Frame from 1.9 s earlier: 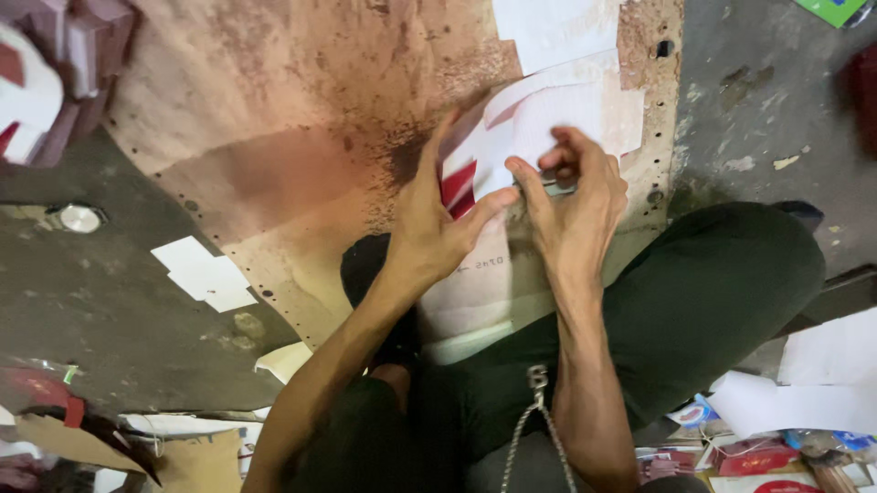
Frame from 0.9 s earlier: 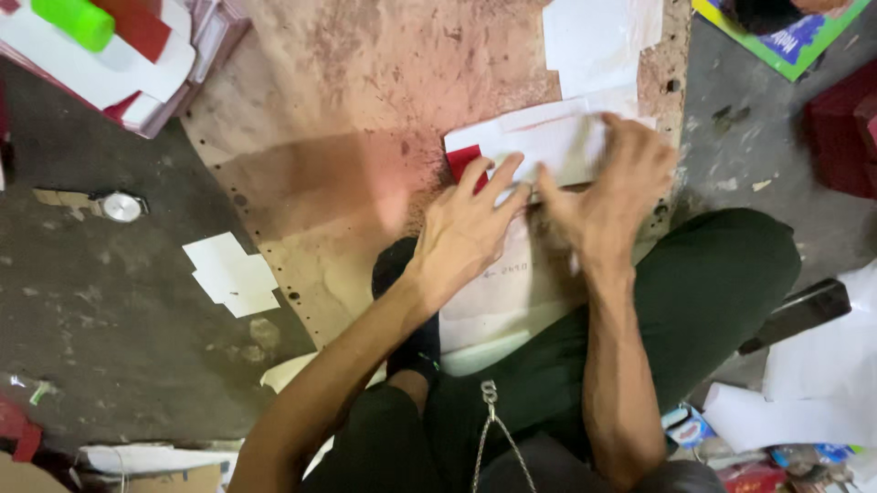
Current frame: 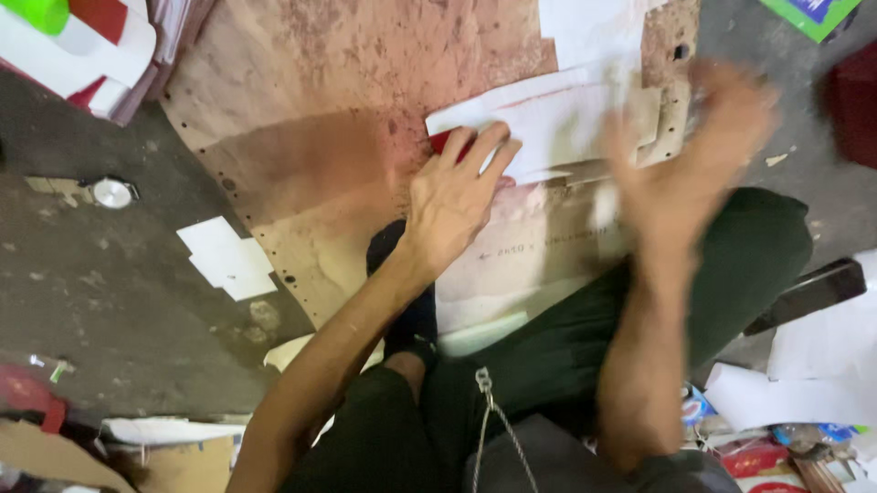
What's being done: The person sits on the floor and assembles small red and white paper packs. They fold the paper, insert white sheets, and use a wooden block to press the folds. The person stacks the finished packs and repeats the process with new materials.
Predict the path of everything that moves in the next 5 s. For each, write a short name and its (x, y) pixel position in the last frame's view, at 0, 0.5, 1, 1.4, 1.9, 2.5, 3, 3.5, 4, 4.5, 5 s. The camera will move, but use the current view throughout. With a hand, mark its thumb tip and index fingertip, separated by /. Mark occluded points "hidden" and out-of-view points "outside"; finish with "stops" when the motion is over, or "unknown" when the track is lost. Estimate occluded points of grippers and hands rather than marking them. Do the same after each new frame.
stack of red and white paper blanks: (534, 127) (523, 148) (520, 132) (516, 138) (500, 128) (499, 161) (515, 141) (525, 154) (484, 133) (504, 143) (505, 136)
round wooden pressing block with dark base: outside outside (724, 4) (611, 165) (529, 150) (598, 149) (514, 153) (539, 195) (565, 140) (615, 170) (597, 164)
left hand: (508, 188)/(516, 144) (487, 199)/(493, 165) (476, 188)/(495, 150) (491, 185)/(459, 105) (478, 193)/(465, 127) (469, 173)/(513, 140) (485, 184)/(461, 109) (475, 179)/(466, 103) (461, 190)/(508, 149) (458, 214)/(502, 176) (457, 199)/(501, 161)

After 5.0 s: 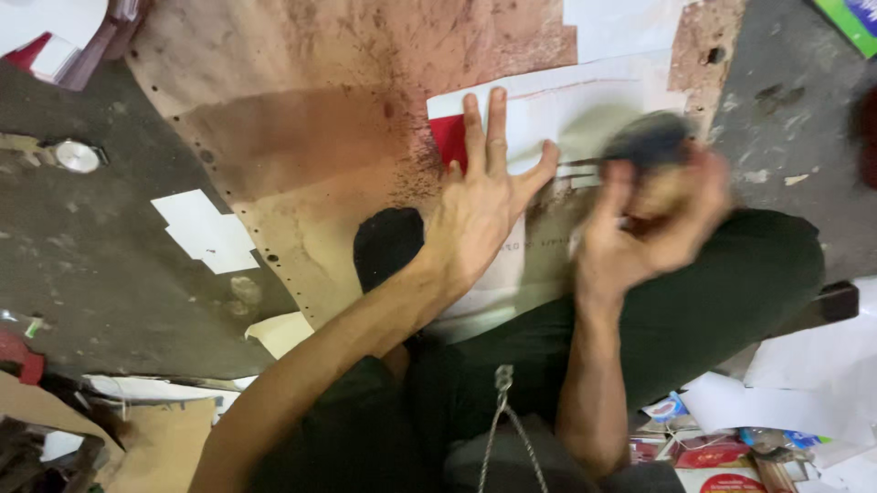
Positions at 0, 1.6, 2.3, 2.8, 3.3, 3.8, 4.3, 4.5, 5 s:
stack of red and white paper blanks: (548, 120) (523, 120) (542, 118) (552, 133) (577, 128) (588, 148) (624, 130) (602, 134) (593, 154)
round wooden pressing block with dark base: (652, 167) (612, 89) (618, 159) (718, 102) (859, 20) stops
left hand: (484, 186)/(540, 149) (480, 182)/(536, 139) (488, 173)/(545, 137) (519, 178)/(515, 124) (500, 141)/(521, 99) (489, 158)/(504, 115) (554, 146)/(591, 76) (537, 136)/(570, 58) (550, 156)/(581, 103)
right hand: (597, 164)/(662, 139) (575, 123)/(614, 81) (608, 147)/(671, 119) unknown

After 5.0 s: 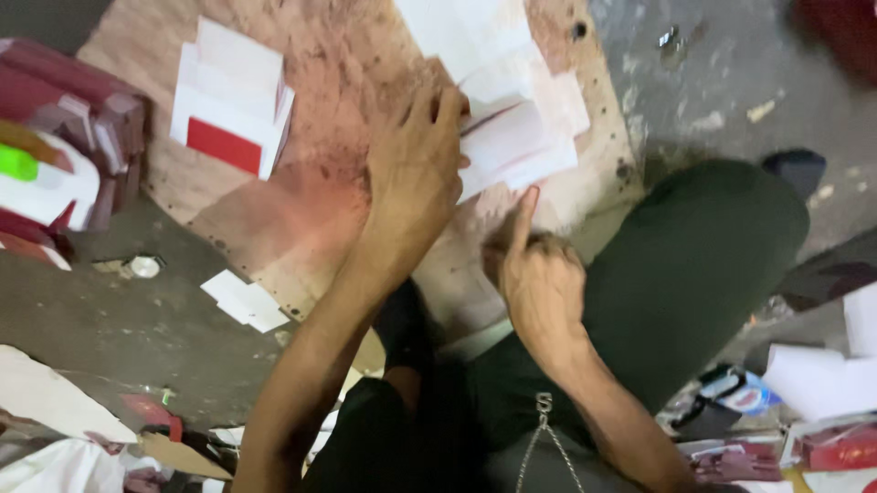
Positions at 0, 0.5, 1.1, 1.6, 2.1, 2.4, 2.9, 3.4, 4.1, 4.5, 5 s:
stack of red and white paper blanks: (496, 148) (382, 271) (374, 261) (333, 264) (354, 271) (390, 244) (374, 255) (374, 258) (307, 250) (309, 257) (322, 260)
pile of small red and white paper packs: hidden hidden hidden (393, 267) (387, 304) (377, 271) (360, 217) (354, 228) (372, 268) (383, 265) (366, 272)
left hand: (460, 160)/(462, 108) (349, 306)/(363, 274) (362, 306)/(345, 269) (349, 308)/(323, 275) (354, 282)/(345, 258) (363, 280)/(352, 257) (356, 274)/(349, 250) (346, 268)/(344, 244) (295, 276)/(274, 257) (306, 286)/(298, 257) (306, 281)/(290, 254)
right hand: (491, 238)/(536, 178) (421, 285)/(432, 278) (369, 292)/(384, 265) (425, 281)/(426, 258) (405, 284)/(406, 262) (409, 292)/(407, 270) (413, 269)/(412, 243) (395, 270)/(389, 251) (398, 277)/(392, 265) (408, 269)/(406, 255) (394, 287)/(388, 265)

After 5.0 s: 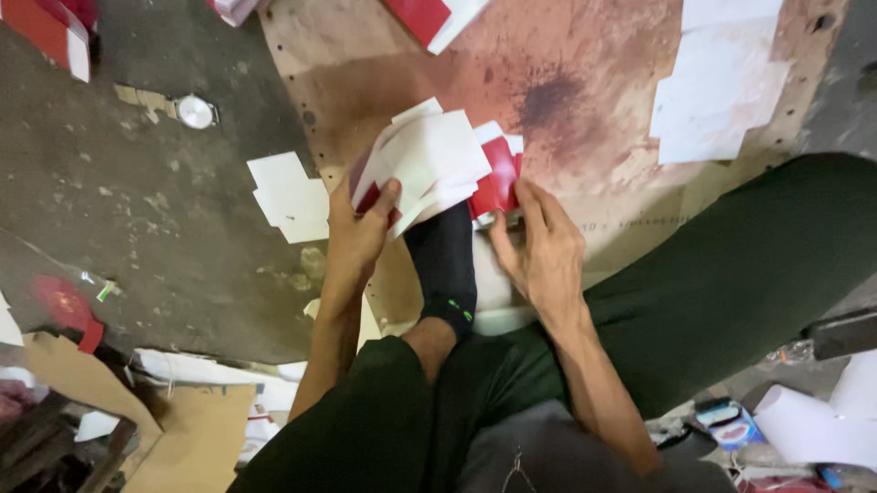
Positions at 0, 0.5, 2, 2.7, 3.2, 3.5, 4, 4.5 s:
stack of red and white paper blanks: (418, 164) (425, 157) (445, 176) (480, 186) (474, 169) (471, 189) (435, 176) (445, 157)
pile of small red and white paper packs: (496, 178) (505, 187) (483, 117) stops
left hand: (396, 179)/(382, 147) (404, 172)/(397, 129) (404, 185)/(407, 146) (435, 194)/(435, 174) (426, 169)/(421, 151) (409, 182)/(408, 161) (402, 180)/(401, 146) (380, 177)/(385, 160)
right hand: (510, 208)/(520, 180) (538, 202)/(555, 194) (514, 277)/(523, 233) (508, 208)/(508, 191) (502, 206)/(514, 184) (524, 204)/(543, 167) (580, 199)/(600, 183) (498, 216)/(508, 201)

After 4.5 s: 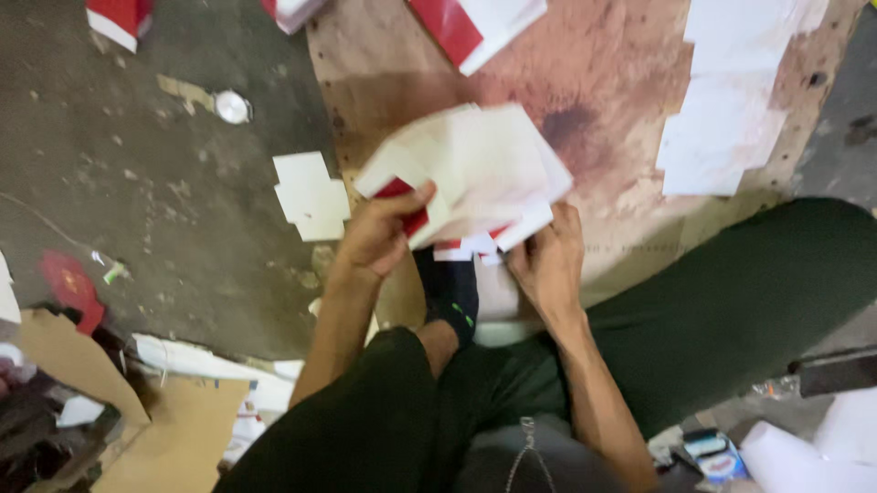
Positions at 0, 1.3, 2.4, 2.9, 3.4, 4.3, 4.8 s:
stack of red and white paper blanks: (463, 171) (438, 147) (476, 214) (474, 210) (477, 197) (471, 189) (463, 184)
pile of small red and white paper packs: (469, 246) (506, 196) (507, 167) (511, 215) (507, 222) (509, 182) (504, 189)
left hand: (402, 186)/(407, 171) (435, 183)/(438, 177) (446, 227)/(435, 202) (448, 206)/(437, 179) (447, 215)/(443, 177) (447, 201)/(436, 161) (439, 188)/(433, 159)
right hand: (509, 229)/(519, 216) (523, 220)/(522, 209) (522, 231)/(520, 211) (519, 225)/(520, 201) (517, 225)/(513, 212) (507, 195)/(511, 170) (504, 201)/(501, 182)

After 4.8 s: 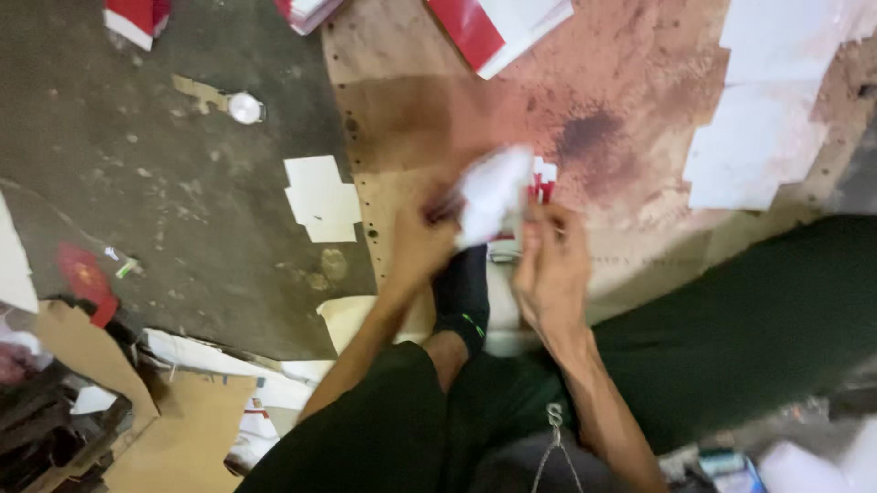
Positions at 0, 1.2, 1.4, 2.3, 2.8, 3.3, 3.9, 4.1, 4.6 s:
stack of red and white paper blanks: (486, 196) (494, 218) (487, 215) (471, 173) (474, 181) (466, 163) (495, 207) (461, 164) (478, 166)
pile of small red and white paper packs: (529, 203) (533, 200) (532, 194) (535, 210) (539, 211) (530, 205) (529, 231) (531, 205) (538, 201)
left hand: (461, 199)/(456, 169) (478, 208)/(459, 165) (468, 220)/(447, 197) (466, 195)/(452, 173) (469, 202)/(457, 183) (469, 202)/(448, 182) (480, 204)/(467, 181) (469, 195)/(461, 183) (471, 198)/(461, 179)
right hand: (528, 217)/(526, 197) (533, 219)/(536, 190) (527, 230)/(533, 206) (531, 237)/(538, 214) (529, 246)/(535, 226) (529, 241)/(532, 220) (531, 230)/(535, 205) (527, 244)/(535, 214) (520, 247)/(534, 218)

